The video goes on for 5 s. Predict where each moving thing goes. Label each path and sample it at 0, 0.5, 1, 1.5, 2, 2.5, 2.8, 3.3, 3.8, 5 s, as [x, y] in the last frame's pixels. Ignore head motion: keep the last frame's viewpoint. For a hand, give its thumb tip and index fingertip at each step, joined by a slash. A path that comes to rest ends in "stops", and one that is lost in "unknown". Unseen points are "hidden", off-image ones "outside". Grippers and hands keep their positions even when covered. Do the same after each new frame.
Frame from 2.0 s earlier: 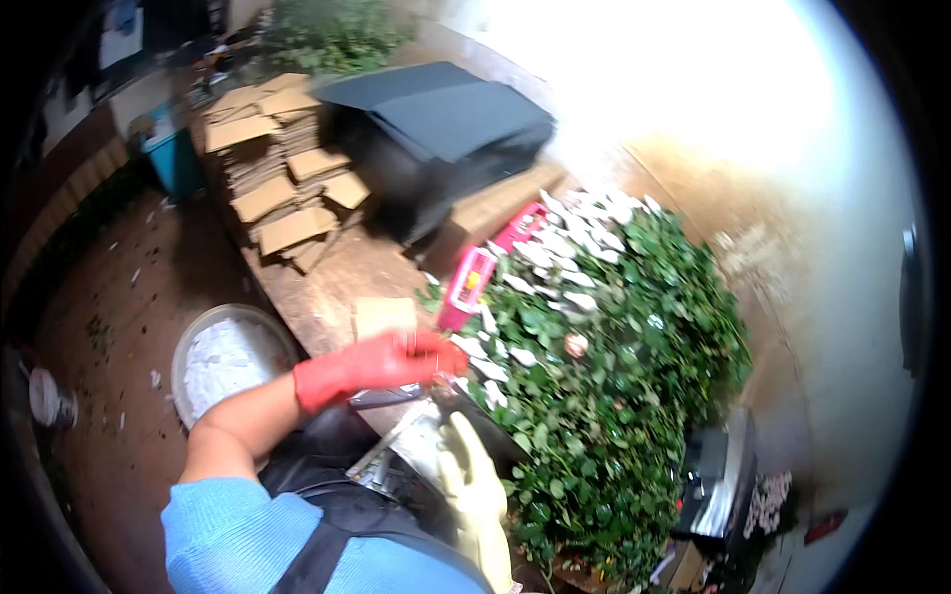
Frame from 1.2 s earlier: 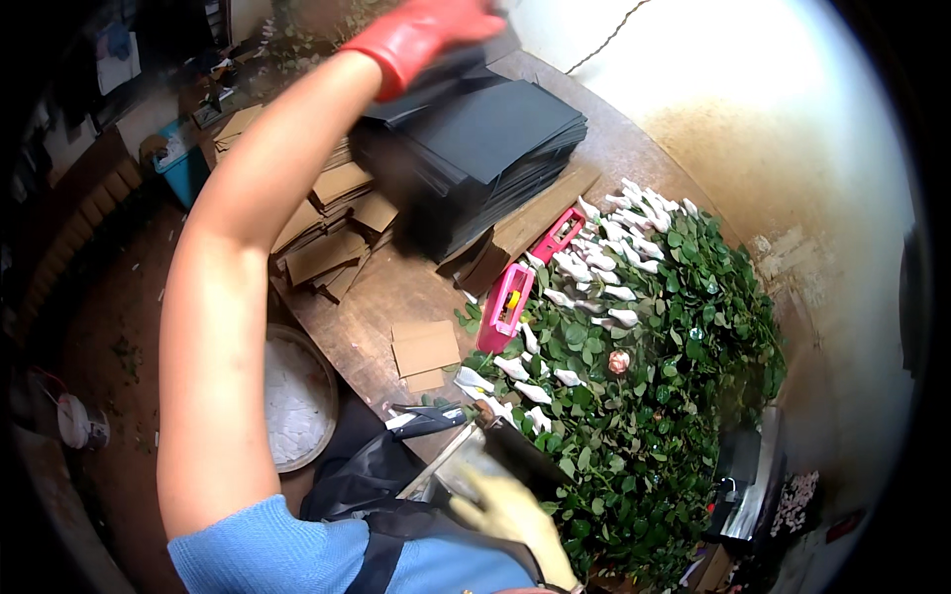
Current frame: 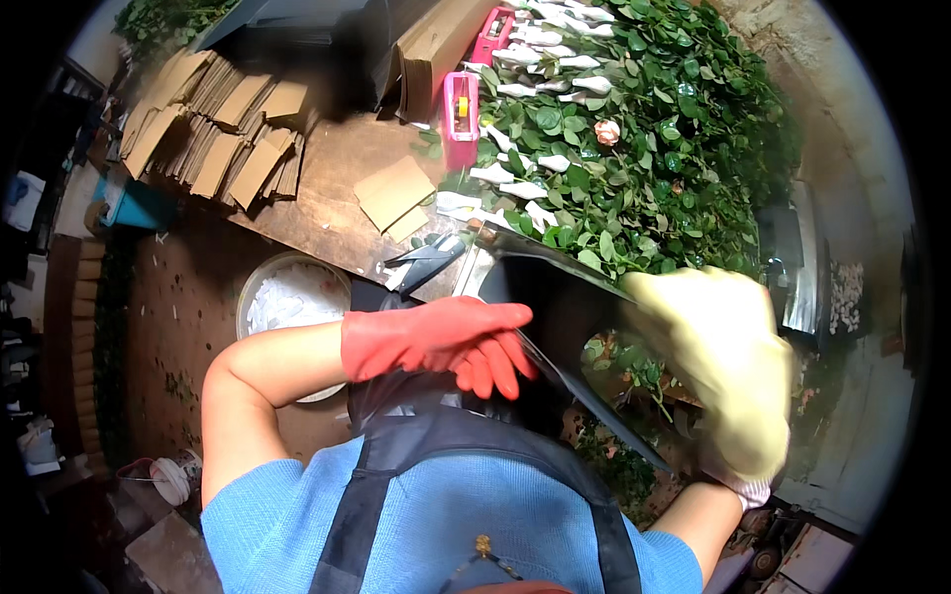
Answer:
black corrugated sheet: [562, 319] [526, 309] [521, 314] [575, 269] [575, 256] [534, 286] [534, 288] [515, 307] [518, 313] [524, 311]
small brown cardboard piece: [395, 195] [395, 195] [395, 195] [395, 195] [397, 246] [492, 299] [491, 299] [482, 293] stops
left hand: [524, 306]/[515, 376] [491, 328]/[521, 281] [490, 332]/[518, 279] [504, 312]/[524, 275] [500, 266]/[511, 238] [450, 310]/[476, 275] [474, 308]/[497, 288] [465, 327]/[485, 297] [464, 331]/[487, 298] [462, 313]/[488, 292]
right hand: [660, 315]/[648, 282] [548, 251]/[543, 234] [553, 271]/[551, 240] [407, 270]/[385, 225] [452, 258]/[418, 227] [500, 299]/[499, 308] [494, 299]/[494, 310] [569, 315]/[552, 307] [644, 249]/[639, 267] [654, 218]/[643, 174]

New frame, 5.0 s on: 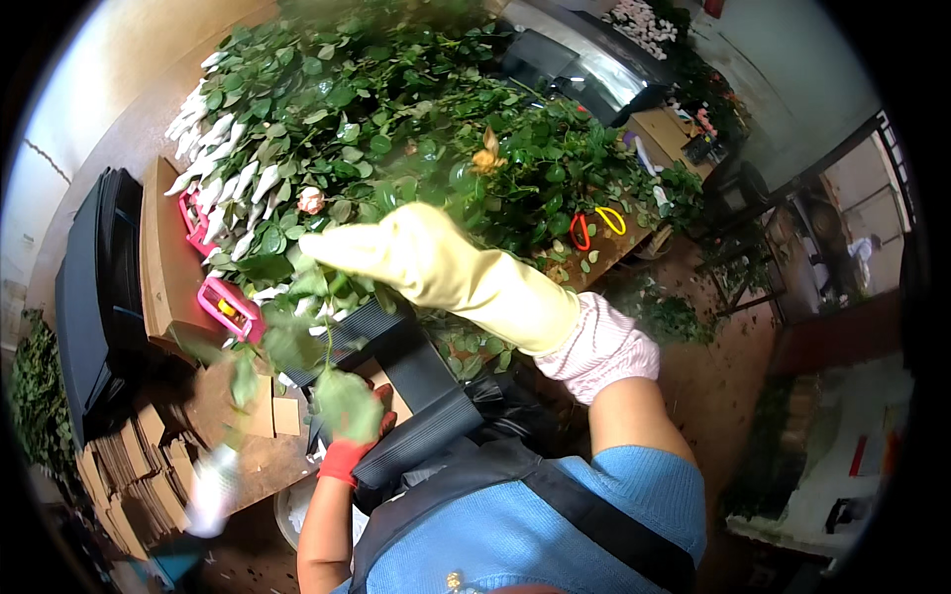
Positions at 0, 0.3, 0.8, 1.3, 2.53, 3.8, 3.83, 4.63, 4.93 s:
black corrugated sheet: [413, 379] [408, 374] [383, 365] stops
small brown cardboard piece: [383, 396] [377, 393] [368, 384] stops
long-stemmed rose: [319, 334] [396, 194] [412, 390] [426, 382] [426, 382] hidden hidden hidden hidden
long-stemmed rose: hidden hidden hidden hidden [461, 351] [507, 324] [507, 324] [464, 353] [464, 353]
left hand: [389, 419]/[386, 388] [390, 409]/[388, 388] [372, 396]/[371, 374] [402, 430]/[394, 415] [400, 429]/[384, 392] [390, 427]/[374, 394] [391, 427]/[376, 395] [400, 432]/[387, 397] [395, 424]/[390, 399]
right hand: [369, 249]/[318, 240] [464, 161]/[439, 145] [510, 345]/[508, 345] [485, 295]/[481, 285] [502, 319]/[501, 314] [559, 281]/[573, 285] [559, 282]/[572, 285] [439, 184]/[438, 180] [444, 129]/[425, 110]

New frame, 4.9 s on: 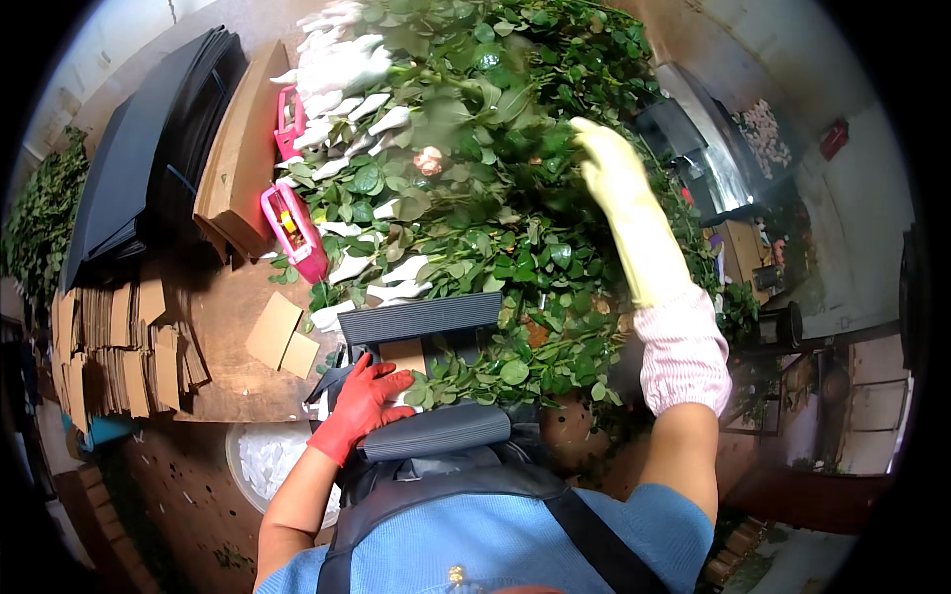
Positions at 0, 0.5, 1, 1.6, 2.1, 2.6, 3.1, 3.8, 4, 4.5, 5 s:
long-stemmed rose: [498, 104] [527, 273] [517, 366] [513, 368] [513, 368] hidden hidden hidden hidden hidden hidden
long-stemmed rose: hidden hidden hidden hidden [481, 180] [524, 340] [505, 365] hidden hidden hidden hidden
long-stemmed rose: hidden hidden hidden hidden hidden hidden hidden [497, 168] [526, 154] [502, 185] hidden
left hand: [406, 408]/[411, 382] [402, 392]/[407, 375] [399, 395]/[395, 360] [401, 393]/[405, 363] [405, 380]/[404, 366] [400, 382]/[387, 344] [399, 383]/[397, 354] [400, 388]/[393, 360] [398, 388]/[390, 361] [398, 384]/[390, 357] [406, 386]/[402, 357]
right hand: [588, 162]/[579, 135] [654, 281]/[639, 258] [598, 335]/[594, 329] [546, 255]/[538, 235] [573, 186]/[556, 168] [583, 320]/[578, 318] [549, 231]/[546, 205] [579, 172]/[558, 150] [573, 145]/[561, 134] [554, 210]/[543, 198] [597, 291]/[563, 260]

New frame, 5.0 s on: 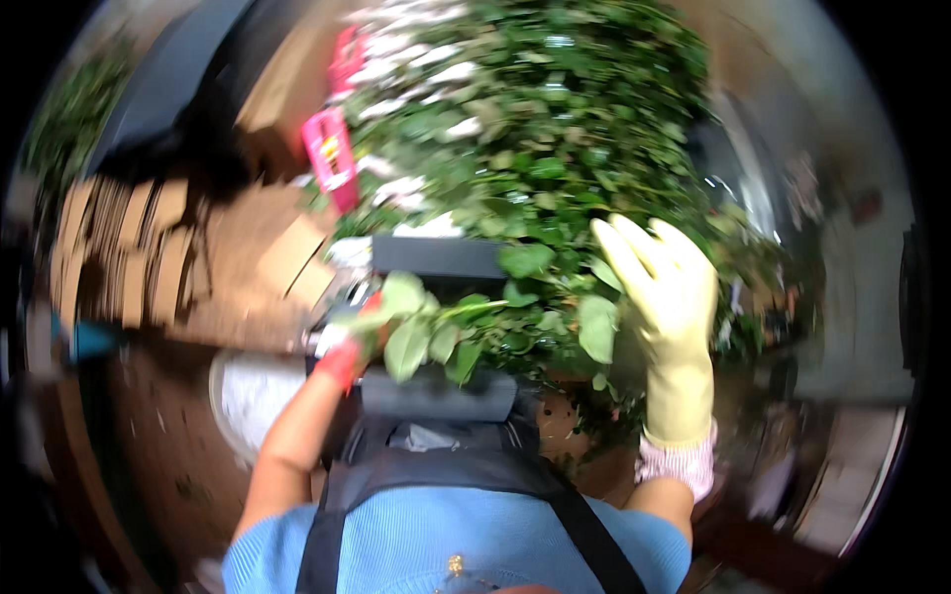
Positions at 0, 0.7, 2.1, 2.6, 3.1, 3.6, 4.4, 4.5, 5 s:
long-stemmed rose: [487, 306] [514, 300] [521, 300] [528, 303] [507, 304] [507, 304] [507, 304] [507, 304] hidden
white foam net bud sleeves: hidden [425, 313] [413, 341] [409, 347] [328, 349] [401, 350] hidden hidden hidden
left hand: [412, 336]/[415, 306] [426, 325]/[417, 299] [407, 314]/[397, 311] [405, 345]/[391, 332] [336, 332]/[341, 333] [398, 343]/[392, 355] [367, 356]/[363, 322] [392, 357]/[391, 309] [404, 360]/[404, 300]
right hand: [630, 269]/[607, 229] [483, 322]/[484, 297] [452, 333]/[455, 278] [462, 339]/[466, 307] [448, 337]/[451, 298] [447, 363]/[447, 354] [450, 362]/[446, 354] [446, 360]/[444, 352] [437, 357]/[445, 351]

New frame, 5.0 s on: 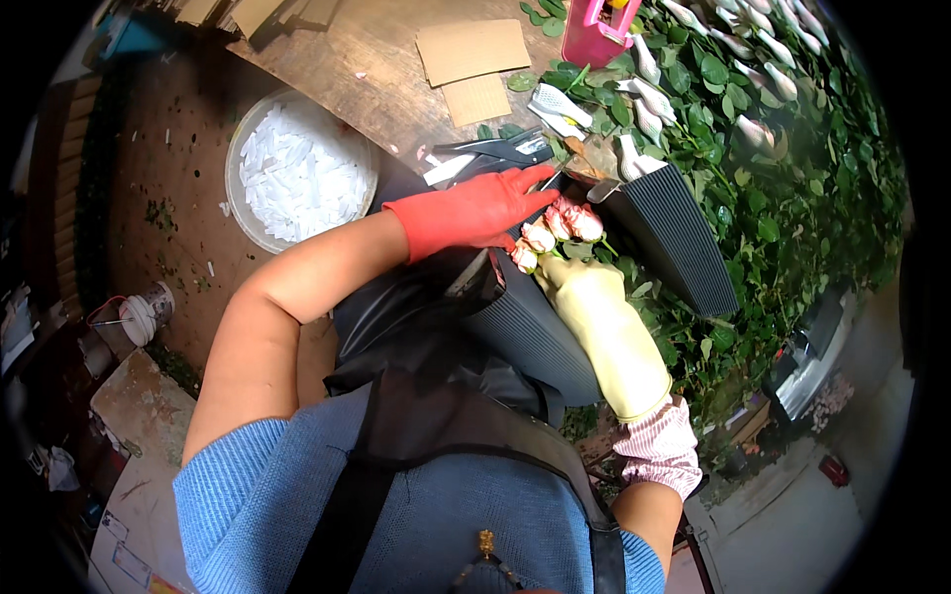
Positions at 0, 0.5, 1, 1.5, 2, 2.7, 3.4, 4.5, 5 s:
left hand: [505, 247]/[556, 193] [523, 264]/[554, 189] [527, 257]/[550, 187] [529, 249]/[542, 201] [539, 237]/[538, 210] [540, 236]/[551, 178] [553, 228]/[540, 191] [511, 161]/[508, 144] [434, 118]/[436, 94]
right hand: [542, 274]/[552, 272] [552, 261]/[567, 259] [546, 261]/[555, 262] [553, 243]/[559, 231] [589, 317]/[574, 249] [563, 229]/[577, 235] [572, 216]/[577, 213] [546, 504]/[593, 486] [508, 540]/[589, 526]

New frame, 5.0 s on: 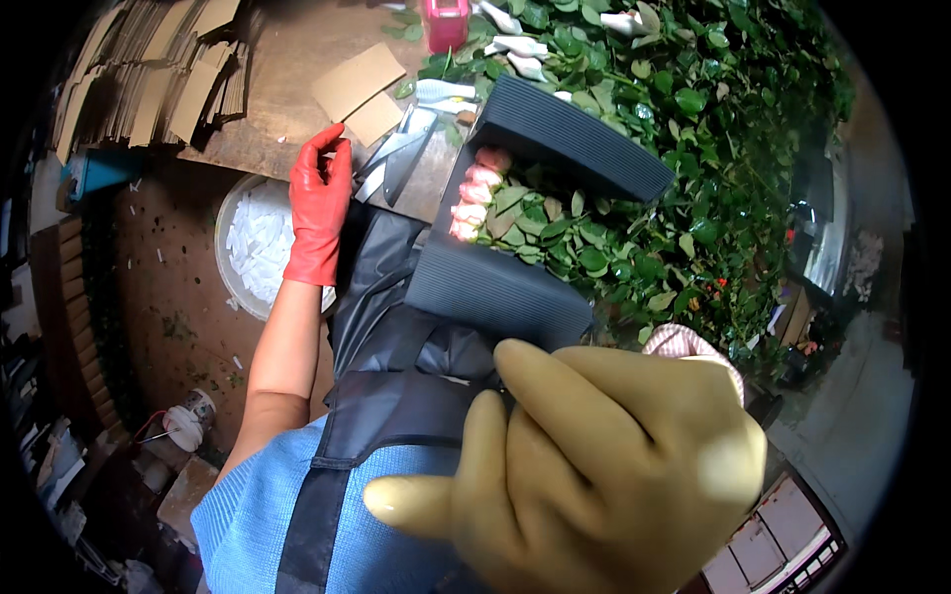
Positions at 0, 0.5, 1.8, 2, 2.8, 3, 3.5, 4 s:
black corrugated sheet: hidden hidden hidden hidden hidden hidden [673, 102] [567, 128]
left hand: [346, 149]/[339, 130] [470, 186]/[452, 137] [466, 212]/[464, 154] [475, 210]/[472, 164] unknown
right hand: [434, 456]/[541, 431] [494, 231]/[503, 228] [496, 230]/[507, 223] [501, 244]/[502, 226] [500, 262]/[493, 198] [581, 240]/[546, 146] [602, 224]/[604, 248] [499, 254]/[486, 234]

